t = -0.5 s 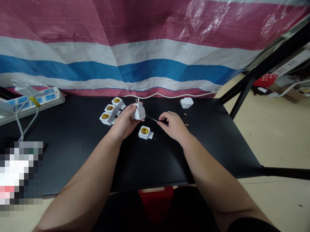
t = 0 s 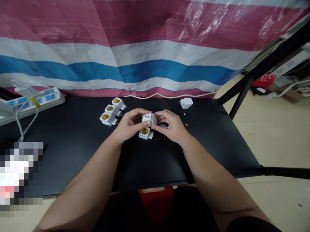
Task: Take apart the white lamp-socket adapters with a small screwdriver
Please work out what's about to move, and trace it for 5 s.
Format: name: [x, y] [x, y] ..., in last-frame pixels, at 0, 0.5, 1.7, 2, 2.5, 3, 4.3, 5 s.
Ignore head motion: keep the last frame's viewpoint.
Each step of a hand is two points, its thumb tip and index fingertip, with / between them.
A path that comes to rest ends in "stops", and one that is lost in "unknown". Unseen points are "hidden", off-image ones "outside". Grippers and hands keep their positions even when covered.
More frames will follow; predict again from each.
white lamp-socket adapter: [149, 120] [150, 119] [153, 115] [153, 114] [153, 114] [150, 113] [152, 118] [152, 119]
white adapter back cover: hidden [156, 118] [164, 119] [164, 119] [164, 119] [164, 119] [154, 118] [153, 119]
left hand: [152, 124]/[151, 114] [151, 124]/[150, 115] [151, 121]/[147, 114] [149, 118]/[149, 113] [149, 117]/[148, 111] [147, 114]/[144, 111] [149, 119]/[147, 114] [149, 120]/[147, 114]
right hand: [151, 128]/[152, 117] [153, 129]/[155, 117] [158, 119]/[157, 114] [161, 117]/[158, 112] [160, 117]/[157, 112] [163, 116]/[161, 110] [156, 123]/[152, 117] [154, 123]/[153, 116]

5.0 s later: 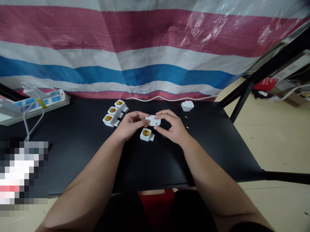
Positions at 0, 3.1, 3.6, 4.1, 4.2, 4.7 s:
white lamp-socket adapter: [154, 121] [196, 122] stops
white lamp-socket adapter: [120, 105] [124, 101] [143, 107] [145, 117] [147, 116] [150, 119]
left hand: [151, 122]/[149, 117] [126, 104]/[123, 96] [143, 106]/[138, 103] [147, 123]/[146, 109] [150, 124]/[147, 110] [145, 124]/[151, 110]

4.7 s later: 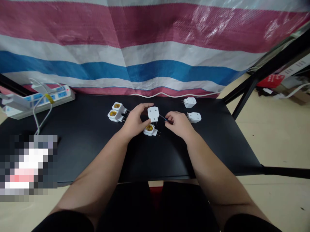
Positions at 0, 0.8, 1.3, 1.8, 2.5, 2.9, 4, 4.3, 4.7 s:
small screwdriver: [166, 119] [176, 109] [176, 110] [170, 113] [171, 112] [170, 113] [167, 111] stops
white lamp-socket adapter: [154, 114] [150, 112] [158, 121] [161, 126] [159, 126] [156, 127] [153, 126] [157, 127] [158, 127]
left hand: [148, 120]/[154, 105] [152, 119]/[147, 109] [157, 126]/[161, 113] [161, 132]/[165, 122] [160, 134]/[160, 120] [154, 132]/[161, 121] [151, 134]/[151, 124] [155, 132]/[153, 127] [157, 133]/[155, 123]
right hand: [167, 122]/[165, 120] [178, 106]/[182, 103] [182, 106]/[192, 100] [168, 104]/[176, 100] [171, 103]/[178, 102] [172, 104]/[178, 103] [171, 106]/[172, 103] [174, 107]/[171, 103] [163, 112]/[165, 104]

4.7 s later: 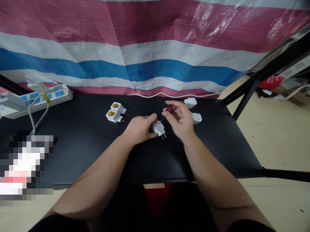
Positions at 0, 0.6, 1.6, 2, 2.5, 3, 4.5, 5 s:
small screwdriver: [167, 111] hidden [200, 129] [200, 125] [203, 119] [204, 117] [169, 115] [169, 114]
white lamp-socket adapter: [197, 119] [194, 119] [192, 112] [192, 112] [192, 112] [192, 112] [196, 110] [196, 110]
left hand: [157, 134]/[155, 124] [154, 133]/[161, 124] [155, 133]/[161, 124] [155, 133]/[161, 124] [155, 133]/[161, 123] [155, 133]/[161, 123] [157, 132]/[165, 124] [158, 133]/[167, 125]
right hand: [164, 113]/[165, 104] [199, 116]/[199, 112] [192, 127]/[188, 126] [193, 123]/[190, 123] [197, 116]/[197, 115] [197, 115]/[193, 110] [170, 108]/[164, 110] [170, 109]/[166, 108]

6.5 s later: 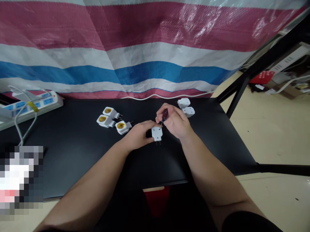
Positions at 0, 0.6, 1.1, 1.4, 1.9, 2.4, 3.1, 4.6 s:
small screwdriver: [164, 118] [169, 117] [159, 118] [155, 123] [152, 122] [158, 119] [151, 126] [153, 126]
left hand: [155, 137]/[162, 129] [156, 138]/[161, 130] [156, 139]/[161, 131] [155, 139]/[160, 132] [156, 141]/[160, 135] [156, 140]/[162, 133] [156, 140]/[159, 134] [151, 133]/[153, 129]
right hand: [168, 107]/[159, 114] [184, 97]/[168, 113] [166, 106]/[164, 112] [152, 121]/[158, 120] [157, 120]/[156, 118] [162, 114]/[159, 115] [156, 120]/[152, 124] [157, 119]/[148, 126]

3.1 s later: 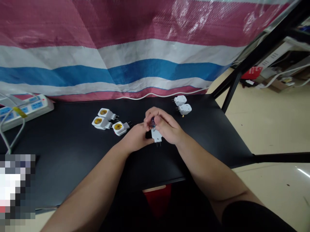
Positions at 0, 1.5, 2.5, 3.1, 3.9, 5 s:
small screwdriver: [153, 123] [154, 122] [165, 121] [162, 119] [160, 117] [154, 129]
white lamp-socket adapter: [156, 135] [153, 131] [152, 129] [152, 128] [149, 123] [147, 122]
left hand: [156, 139]/[159, 133] [151, 132]/[153, 128] [151, 133]/[155, 125] [150, 133]/[153, 126] [148, 129]/[149, 116] [147, 127]/[148, 117]
right hand: [156, 117]/[152, 123] [157, 117]/[148, 125] [164, 106]/[156, 122] [167, 109]/[162, 113] [156, 116]/[154, 106] [146, 126]/[148, 116]

